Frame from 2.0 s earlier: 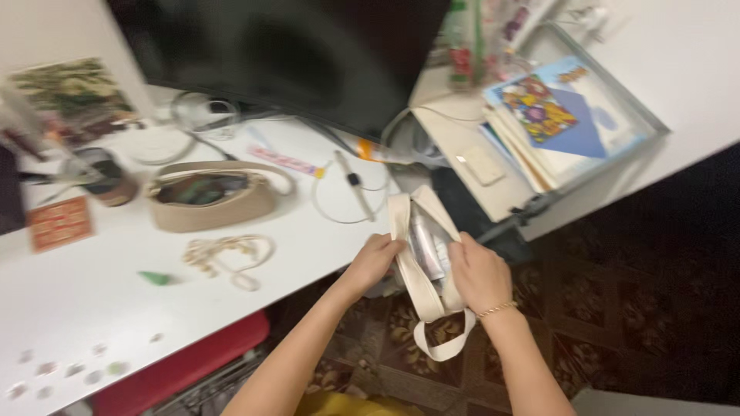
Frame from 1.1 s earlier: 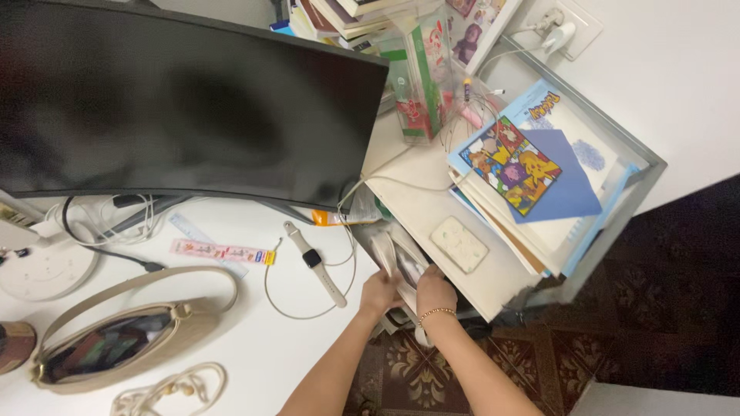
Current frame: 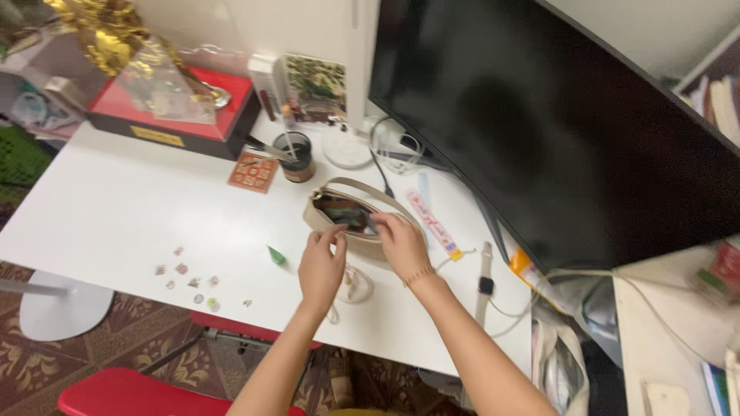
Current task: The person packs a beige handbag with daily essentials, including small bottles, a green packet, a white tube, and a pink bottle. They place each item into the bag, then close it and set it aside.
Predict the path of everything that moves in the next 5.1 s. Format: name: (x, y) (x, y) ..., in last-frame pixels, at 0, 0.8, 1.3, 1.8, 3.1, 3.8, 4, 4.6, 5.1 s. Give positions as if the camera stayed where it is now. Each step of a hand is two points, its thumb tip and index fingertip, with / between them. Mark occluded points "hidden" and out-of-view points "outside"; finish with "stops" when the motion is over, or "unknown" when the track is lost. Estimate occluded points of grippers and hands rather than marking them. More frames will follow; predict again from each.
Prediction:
brown card wallet with orange clip: (345, 214) (362, 209) (437, 245) (380, 219) (350, 237) (336, 237) (329, 239) (336, 250) (331, 259)
left hand: (344, 237)/(345, 229) (351, 181)/(369, 171) (453, 209)/(465, 221) (381, 199)/(386, 198) (341, 220)/(338, 223) (322, 224)/(321, 223) (320, 228)/(319, 226) (324, 238)/(314, 236) (319, 246)/(309, 242)
right hand: (380, 225)/(375, 218) (376, 213)/(365, 209) (456, 262)/(442, 256) (392, 207)/(385, 192) (407, 281)/(411, 284) (358, 234)/(362, 224) (359, 238)/(361, 235) (365, 248)/(367, 220) (378, 249)/(365, 248)

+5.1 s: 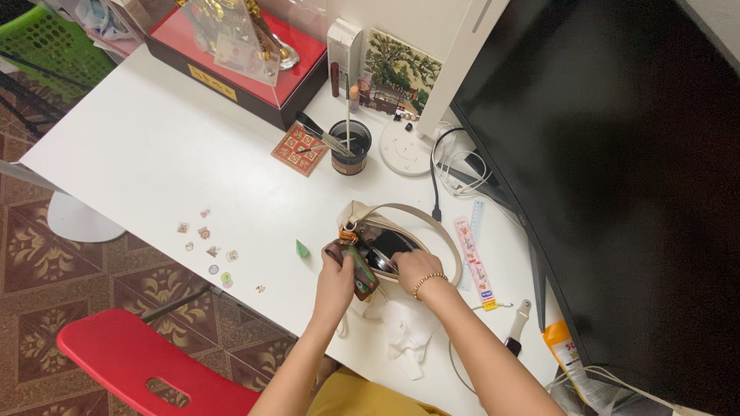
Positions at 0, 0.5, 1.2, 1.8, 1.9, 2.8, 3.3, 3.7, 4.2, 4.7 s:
beige handbag: (382, 247) (377, 246) (378, 244) (401, 260) (401, 260) (401, 260) (401, 260) (383, 251) (379, 247) (404, 247)
brown card wallet with orange clip: (356, 270) (354, 269) (348, 273) (392, 256) (393, 254) (394, 251) (384, 243) (398, 240) stops
black pen: hidden hidden hidden (433, 185) (417, 173) (368, 146) (352, 154) hidden hidden hidden
small green packet: (303, 248) (303, 248) (303, 248) (303, 248) (303, 248) (303, 248) (303, 248) (307, 254) (313, 263) (530, 412)
left hand: (348, 255)/(337, 245) (346, 255)/(335, 253) (340, 262)/(330, 258) (375, 235)/(361, 221) (375, 233)/(362, 218) (377, 244)/(359, 228) (379, 234)/(369, 225) (299, 242)/(292, 223) (312, 264)/(308, 255) (543, 406)/(544, 400)
right hand: (408, 271)/(394, 264) (395, 271)/(393, 256) (363, 249)/(363, 242) (427, 185)/(431, 182) (411, 174)/(419, 167) (373, 150)/(376, 143) (373, 146)/(369, 138) (387, 270)/(383, 260) (386, 248)/(378, 235) outside/(535, 402)

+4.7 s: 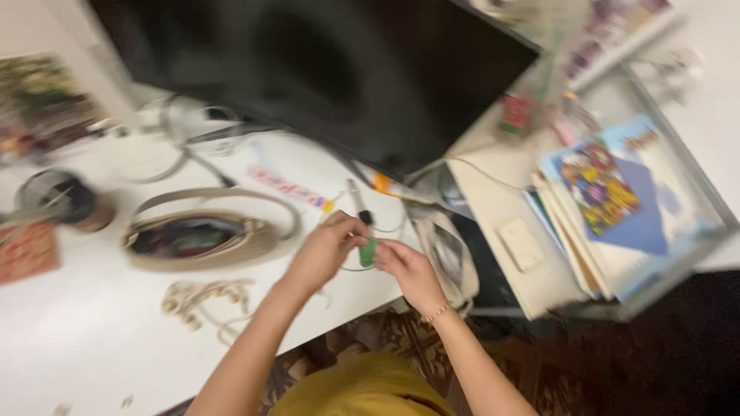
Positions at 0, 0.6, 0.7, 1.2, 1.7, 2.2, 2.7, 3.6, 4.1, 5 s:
cream zip pouch with strap: (446, 257) (450, 250) (447, 245) (495, 312) stops
beige handbag: (194, 239) (194, 239) (194, 239) (194, 239) (194, 239) (209, 226) (219, 227) (212, 216) (420, 311) (622, 375)
small green packet: (368, 252) (451, 258) (451, 261) (450, 256) (450, 256) (450, 256) (450, 256) (450, 256) (450, 256) hidden
left hand: (366, 241)/(366, 237) (448, 287)/(452, 272) (441, 293)/(444, 276) (324, 254)/(320, 244) (208, 310)/(178, 306) (183, 255)/(153, 250) (196, 235)/(177, 235) (203, 226)/(184, 239) (414, 325)/(429, 290) (623, 369)/(638, 359)
right hand: (381, 253)/(375, 242) (455, 271)/(456, 260) (451, 275)/(456, 264) (332, 254)/(326, 246) (240, 315)/(223, 260) (235, 230)/(227, 226) (244, 229)/(235, 230) (248, 232)/(260, 211) (430, 324)/(443, 300) (638, 394)/(640, 380)

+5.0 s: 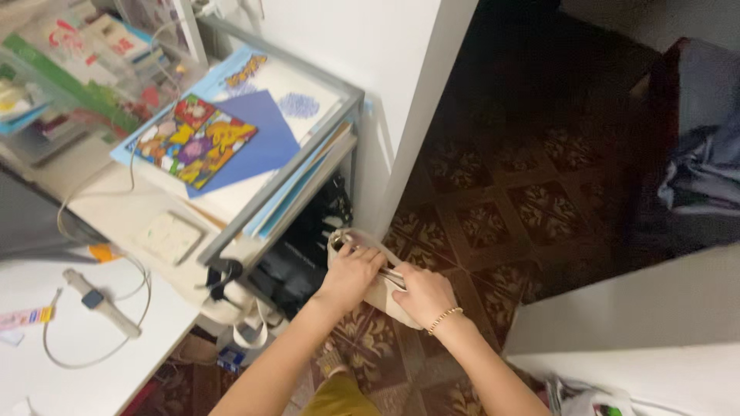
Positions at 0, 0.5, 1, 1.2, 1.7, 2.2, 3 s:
beige handbag: (382, 283) (367, 212) (344, 218) (352, 222) (332, 231) hidden hidden
left hand: (373, 279)/(381, 260) (363, 216)/(367, 199) (342, 211)/(335, 192) (341, 221)/(339, 196) (320, 222)/(302, 208) (307, 207)/(293, 201) (250, 355)/(197, 346)
right hand: (396, 293)/(400, 276) (386, 219)/(386, 210) (351, 218)/(355, 212) (356, 219)/(360, 215) (315, 220)/(313, 212) (307, 207)/(304, 203) (281, 308)/(242, 310)

